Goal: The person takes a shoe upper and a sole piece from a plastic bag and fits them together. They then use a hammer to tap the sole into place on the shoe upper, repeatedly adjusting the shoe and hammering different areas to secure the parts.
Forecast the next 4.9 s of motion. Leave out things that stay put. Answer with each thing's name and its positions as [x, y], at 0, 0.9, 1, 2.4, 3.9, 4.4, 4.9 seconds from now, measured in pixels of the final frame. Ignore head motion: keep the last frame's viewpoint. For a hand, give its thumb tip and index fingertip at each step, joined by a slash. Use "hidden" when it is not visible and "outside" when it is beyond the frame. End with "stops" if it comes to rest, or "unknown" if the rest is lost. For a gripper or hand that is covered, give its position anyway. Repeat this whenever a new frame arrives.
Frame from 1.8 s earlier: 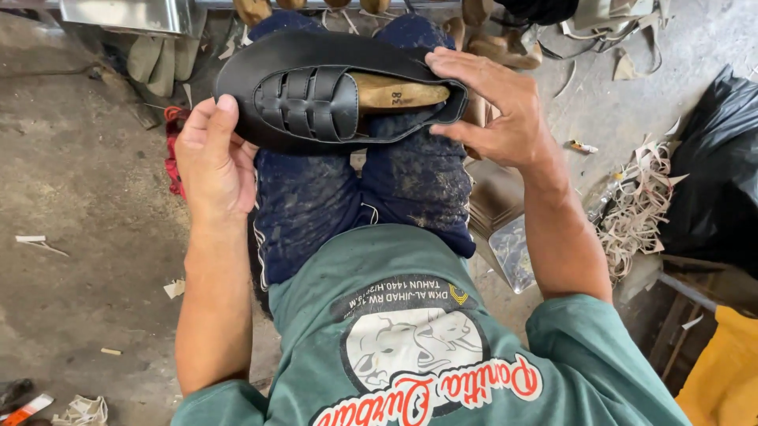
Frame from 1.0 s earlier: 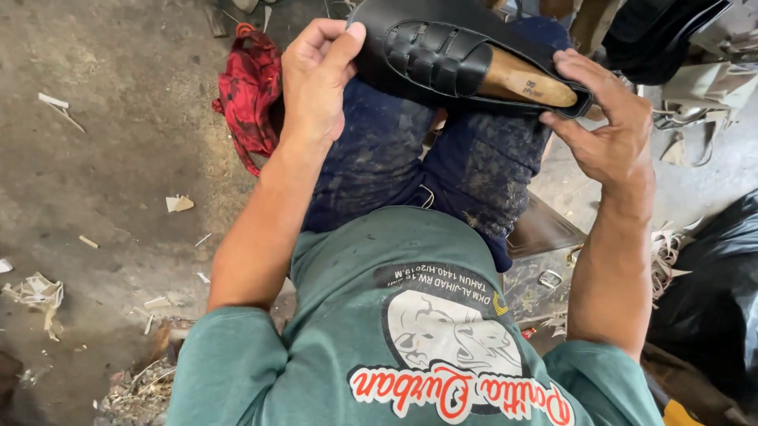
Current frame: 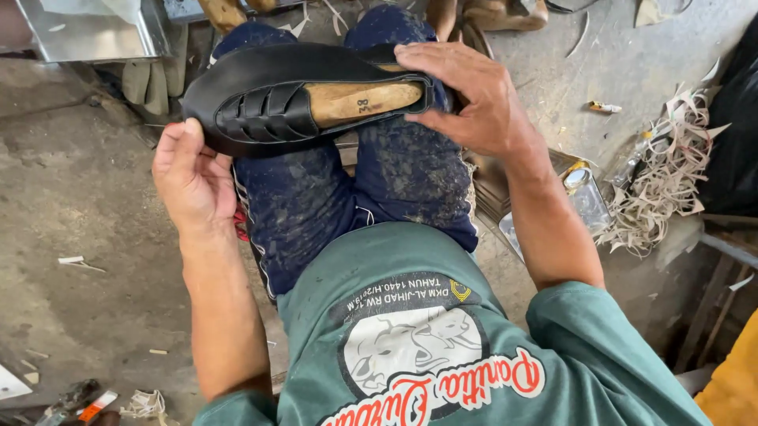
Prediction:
black leather shoe on a wooden last: [308, 101] [297, 106] [318, 114] [421, 237] [190, 230] [194, 202] [194, 204]
left hand: [192, 126]/[188, 134] [210, 148]/[209, 162] [222, 157]/[220, 174] [438, 250]/[447, 190] [161, 247]/[96, 178] [171, 203]/[132, 141] [168, 209]/[132, 144]
right hand: [404, 119]/[406, 59] [289, 208]/[286, 140] [257, 181]/[240, 146] [403, 235]/[381, 202] outside unknown

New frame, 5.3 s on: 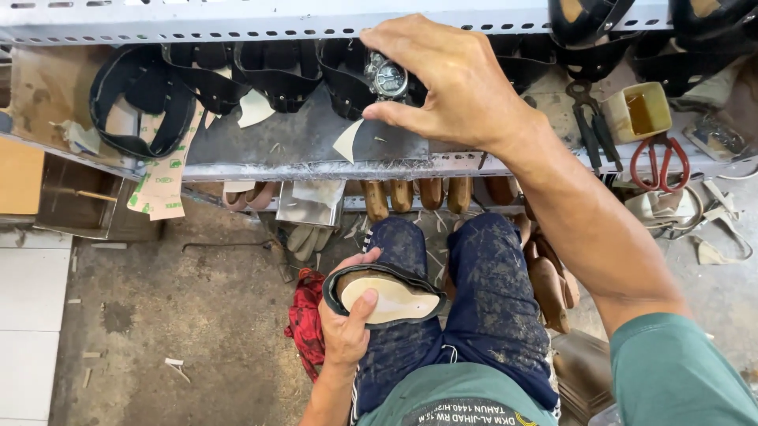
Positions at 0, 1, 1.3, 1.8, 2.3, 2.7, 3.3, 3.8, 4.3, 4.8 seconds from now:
black leather shoe on a wooden last: [385, 296] [381, 296] [380, 295] [356, 277] [366, 281] [378, 272] [397, 274] [427, 309] [436, 317] [417, 310]
black-handled metal pincers: [590, 122] [590, 122] [590, 122] [590, 122] [590, 122] [592, 138] [585, 278] [491, 390] [514, 392] [453, 375]
left hand: [372, 293]/[362, 259] [366, 291]/[358, 258] [365, 288]/[356, 256] [333, 277]/[319, 237] [346, 279]/[324, 233] [376, 265]/[356, 234] [407, 274]/[401, 238] [452, 328]/[462, 306] [472, 342]/[481, 318] [438, 337]/[429, 286]

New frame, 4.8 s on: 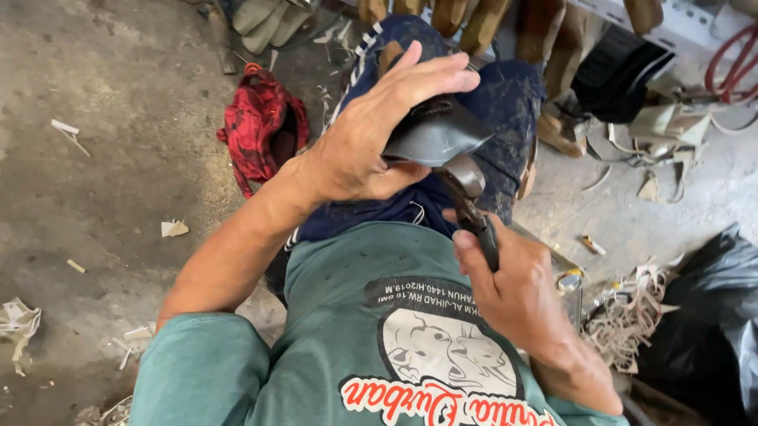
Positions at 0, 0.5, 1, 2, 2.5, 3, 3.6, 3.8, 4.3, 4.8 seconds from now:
black leather shoe on a wooden last: [429, 118] [408, 91] [409, 87] [406, 51] [402, 51] [388, 46] [391, 143] [396, 148] [450, 138] [448, 130]
black-handled metal pincers: [468, 207] [456, 175] [463, 176] [455, 137] [441, 133] [436, 136] [485, 214] [491, 201] [528, 187] [515, 95]
left hand: [443, 163]/[462, 88] [413, 125]/[440, 65] [428, 123]/[438, 59] [415, 84]/[427, 8] [416, 75]/outside [394, 66]/[402, 4] [428, 194]/[388, 110] [429, 221]/[381, 154] [469, 109]/[481, 89] [468, 96]/[481, 67]
right hand: [464, 237]/[454, 216] [448, 199]/[440, 193] [455, 203]/[448, 197] [446, 162]/[444, 147] [431, 149]/[433, 148] [435, 164]/[432, 145] [477, 225]/[467, 223] [481, 223]/[480, 234] [515, 209]/[508, 198] [500, 140]/[524, 86]

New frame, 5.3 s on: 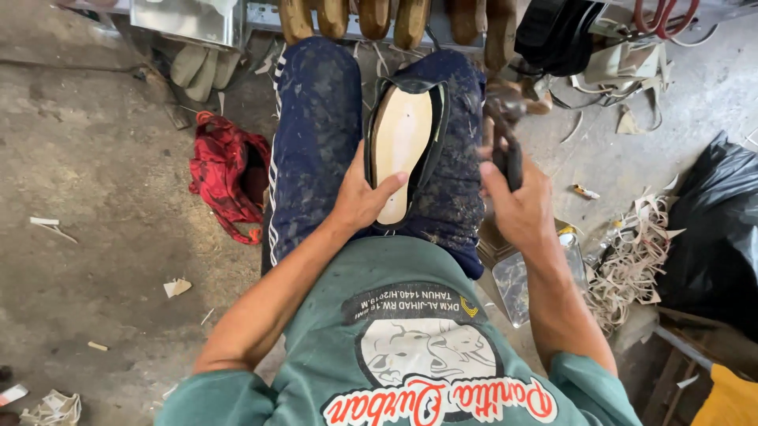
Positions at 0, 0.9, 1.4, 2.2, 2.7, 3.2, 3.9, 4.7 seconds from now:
black leather shoe on a wooden last: [404, 148] [396, 161] [396, 141] [403, 111] [401, 119] [399, 116] [393, 128] [364, 129]
black-handled metal pincers: [505, 136] [465, 210] [460, 188] [445, 134] [445, 164] [444, 158] [448, 135] [388, 194]
left hand: [408, 173]/[381, 123] [412, 162]/[432, 138] [410, 168]/[423, 119] [408, 116]/[424, 71] [405, 142]/[431, 88] [430, 117]/[422, 91] [407, 134]/[420, 97] [324, 163]/[307, 127]
right hand: [475, 174]/[480, 153] [468, 233]/[468, 207] [467, 226]/[470, 223] [445, 154]/[442, 149] [447, 184]/[449, 182] [446, 185]/[442, 183] [447, 167]/[461, 130] [396, 219]/[398, 218]

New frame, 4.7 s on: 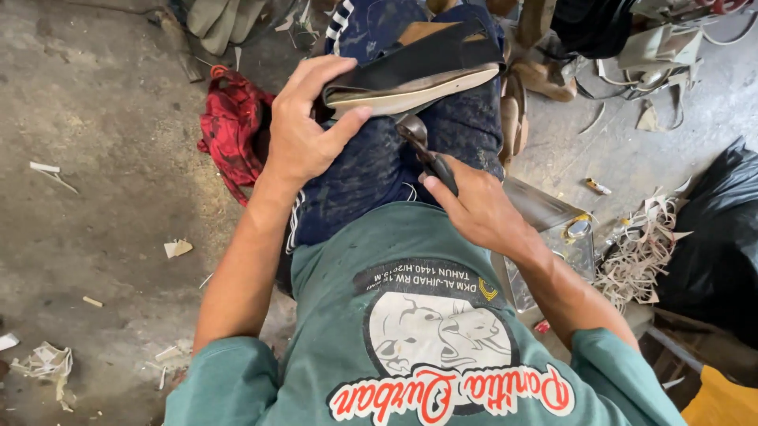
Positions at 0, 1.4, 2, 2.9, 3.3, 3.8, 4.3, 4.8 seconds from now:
black leather shoe on a wooden last: [412, 71] [418, 42] [429, 43] [430, 32] [432, 38] [446, 41] [435, 58] [439, 45]
black-handled metal pincers: [424, 151] [423, 109] [427, 101] [425, 98] [427, 123] [423, 126] [438, 111] [485, 94]
left hand: [365, 105]/[350, 64] [370, 78]/[361, 46] [377, 68]/[372, 38] [382, 65]/[376, 28] [381, 81]/[376, 45] [405, 82]/[382, 44] [397, 75]/[389, 55] [390, 105]/[387, 55]
right hand: [431, 177]/[430, 179] [426, 133]/[421, 120] [433, 131]/[435, 135] [429, 121]/[428, 105] [429, 144]/[429, 149] [426, 144]/[426, 143] [438, 152]/[454, 103] [477, 103]/[497, 66]

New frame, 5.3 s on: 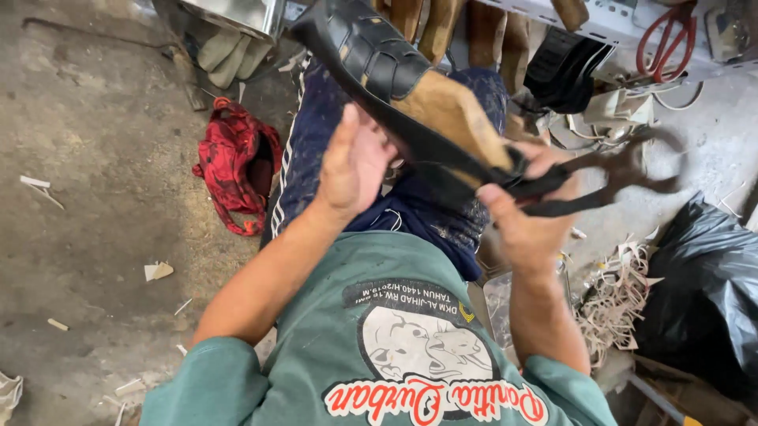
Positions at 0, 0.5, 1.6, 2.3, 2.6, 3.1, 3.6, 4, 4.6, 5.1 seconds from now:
black leather shoe on a wooden last: [409, 101] [415, 144] [409, 137] [441, 143] [457, 159] [462, 106] [480, 82] [477, 166] [452, 79] [425, 123]
black-handled metal pincers: [598, 178] [522, 163] [505, 163] [498, 194] [497, 201] [500, 202] [510, 193] [507, 248] [470, 215] [467, 247]
left hand: [364, 117]/[369, 79] [386, 149]/[430, 135] [382, 121]/[433, 124] [396, 156]/[434, 179] [438, 193]/[409, 158] [482, 116]/[462, 44] [474, 116]/[485, 23] [458, 184]/[486, 119] [457, 120]/[455, 25] [455, 161]/[456, 122]
right hand: [479, 189]/[521, 180] [497, 163]/[490, 168] [490, 159]/[483, 161] [481, 207]/[471, 230] [484, 208]/[470, 205] [489, 218]/[472, 214] [497, 220]/[474, 206] [511, 272]/[485, 265] [467, 242]/[468, 246] [485, 186]/[508, 131]

